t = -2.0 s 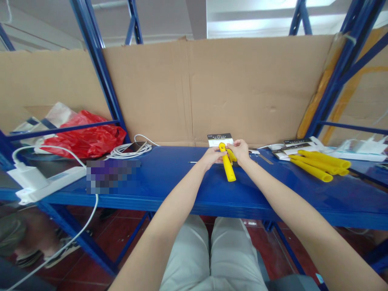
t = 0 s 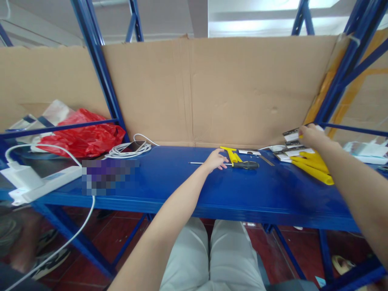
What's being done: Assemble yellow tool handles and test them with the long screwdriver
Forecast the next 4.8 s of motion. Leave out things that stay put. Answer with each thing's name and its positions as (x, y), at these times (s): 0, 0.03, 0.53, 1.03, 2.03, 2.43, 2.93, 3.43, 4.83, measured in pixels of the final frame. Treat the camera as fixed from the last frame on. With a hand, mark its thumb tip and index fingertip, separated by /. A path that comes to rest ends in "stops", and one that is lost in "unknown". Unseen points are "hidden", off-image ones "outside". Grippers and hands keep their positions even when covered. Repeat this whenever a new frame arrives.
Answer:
yellow scraper with card label: (310, 156) (313, 157) (313, 159) (311, 158) (321, 158) stops
yellow T-shaped scraper handle: (230, 154) (230, 154) (230, 154) (230, 154) (231, 152) (225, 153) (218, 151) (227, 151) (208, 160)
left hand: (225, 159)/(224, 150) (226, 159)/(225, 150) (227, 160)/(226, 150) (227, 160)/(227, 151) (221, 159)/(225, 156) (220, 151)/(221, 148) (218, 152)/(220, 148) (225, 155)/(226, 150) (219, 155)/(219, 152)
right hand: (298, 136)/(296, 135) (302, 136)/(300, 135) (309, 144)/(305, 145) (305, 148)/(303, 149) (230, 157)/(233, 153) (226, 153)/(226, 152) (216, 160)/(217, 156) (238, 142)/(237, 143) (229, 151)/(225, 152)

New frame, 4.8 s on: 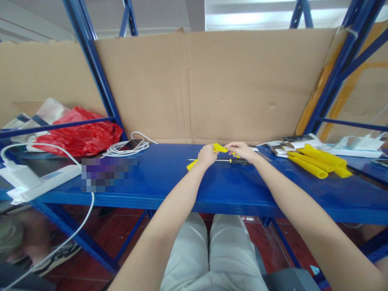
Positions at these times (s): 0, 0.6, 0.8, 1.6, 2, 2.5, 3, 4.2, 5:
gray metal scraper blade: hidden hidden hidden (232, 144) (226, 147) (226, 147) (225, 146) (228, 151) (230, 153)
left hand: (217, 152)/(217, 148) (220, 153)/(219, 151) (220, 154)/(219, 151) (220, 154)/(219, 151) (221, 155)/(221, 152) (220, 153)/(220, 152) (219, 152)/(224, 147) (222, 155)/(226, 149) (223, 157)/(227, 152)
right hand: (227, 148)/(223, 149) (256, 152)/(265, 152) (256, 150)/(263, 151) (233, 148)/(237, 150) (225, 151)/(232, 153) (224, 151)/(233, 155) (222, 149)/(229, 153) (240, 155)/(240, 157) (239, 154)/(239, 153)

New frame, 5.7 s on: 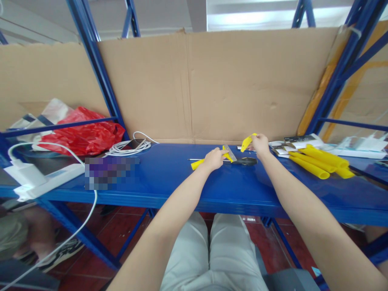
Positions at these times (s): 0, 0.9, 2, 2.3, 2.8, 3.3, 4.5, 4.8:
small yellow clamp plate: (246, 143) (230, 150) (229, 152) (227, 146) (228, 149) (230, 153) (233, 157) (233, 157)
right hand: (251, 137)/(248, 136) (227, 148)/(232, 150) (225, 148)/(232, 149) (227, 146)/(231, 149) (243, 148)/(242, 150) (254, 156)/(248, 153) (231, 152)/(230, 154) (231, 151)/(228, 153)

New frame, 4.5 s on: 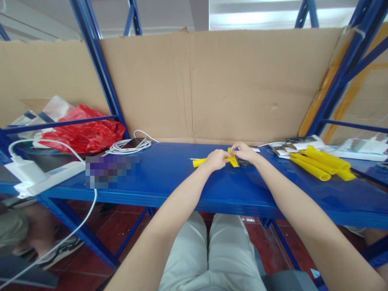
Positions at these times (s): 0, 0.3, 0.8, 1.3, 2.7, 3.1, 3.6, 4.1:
yellow T-shaped scraper handle: (212, 160) (212, 160) (213, 159) (211, 158) (212, 158) (211, 157) (210, 149) (215, 162)
small yellow clamp plate: (233, 158) (234, 157) (234, 157) (232, 152) (233, 152) (231, 148) (213, 129) (223, 148)
left hand: (228, 160)/(232, 157) (228, 160)/(232, 157) (228, 159)/(232, 156) (226, 155)/(230, 151) (223, 155)/(230, 145) (223, 153)/(228, 144) (217, 137)/(217, 137) (224, 155)/(225, 153)
right hand: (231, 152)/(230, 154) (231, 151)/(229, 153) (232, 149)/(230, 145) (227, 150)/(229, 152) (248, 145)/(247, 146) (262, 155)/(259, 154) (259, 154)/(257, 154) (244, 147)/(242, 151)

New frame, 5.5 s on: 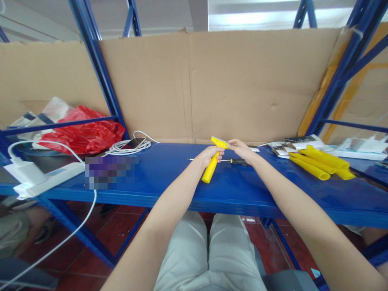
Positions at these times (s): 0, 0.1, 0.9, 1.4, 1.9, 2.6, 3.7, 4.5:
yellow T-shaped scraper handle: (213, 160) (213, 160) (214, 160) (211, 160) (209, 161) (207, 161) (206, 161) (203, 160)
small yellow clamp plate: (220, 142) (220, 142) (219, 142) (212, 144) (210, 146) (208, 149) (207, 148) (204, 147)
long black and yellow screwdriver: (232, 161) (232, 161) (232, 161) (232, 161) (239, 146) (265, 137) (255, 134) (250, 138)
left hand: (224, 150)/(225, 147) (224, 150)/(225, 147) (224, 149)/(224, 146) (216, 149)/(216, 146) unknown
right hand: (226, 146)/(227, 143) (226, 145)/(228, 143) (224, 144)/(229, 141) (239, 167)/(242, 163) (245, 142)/(252, 143) (284, 125)/(288, 127) (272, 114)/(275, 125) (274, 118)/(271, 129)

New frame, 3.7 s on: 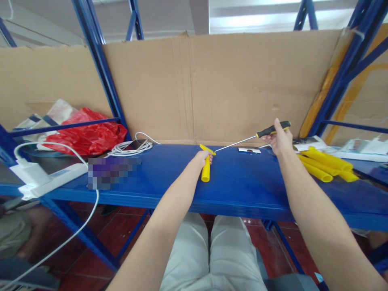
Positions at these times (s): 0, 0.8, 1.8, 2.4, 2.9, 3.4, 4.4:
long black and yellow screwdriver: (256, 136) (251, 139) stops
left hand: (216, 151)/(214, 151) (212, 147)/(212, 151) (209, 155)/(210, 153) stops
right hand: (273, 115)/(277, 126) (276, 120)/(272, 131) (274, 123)/(277, 133) stops

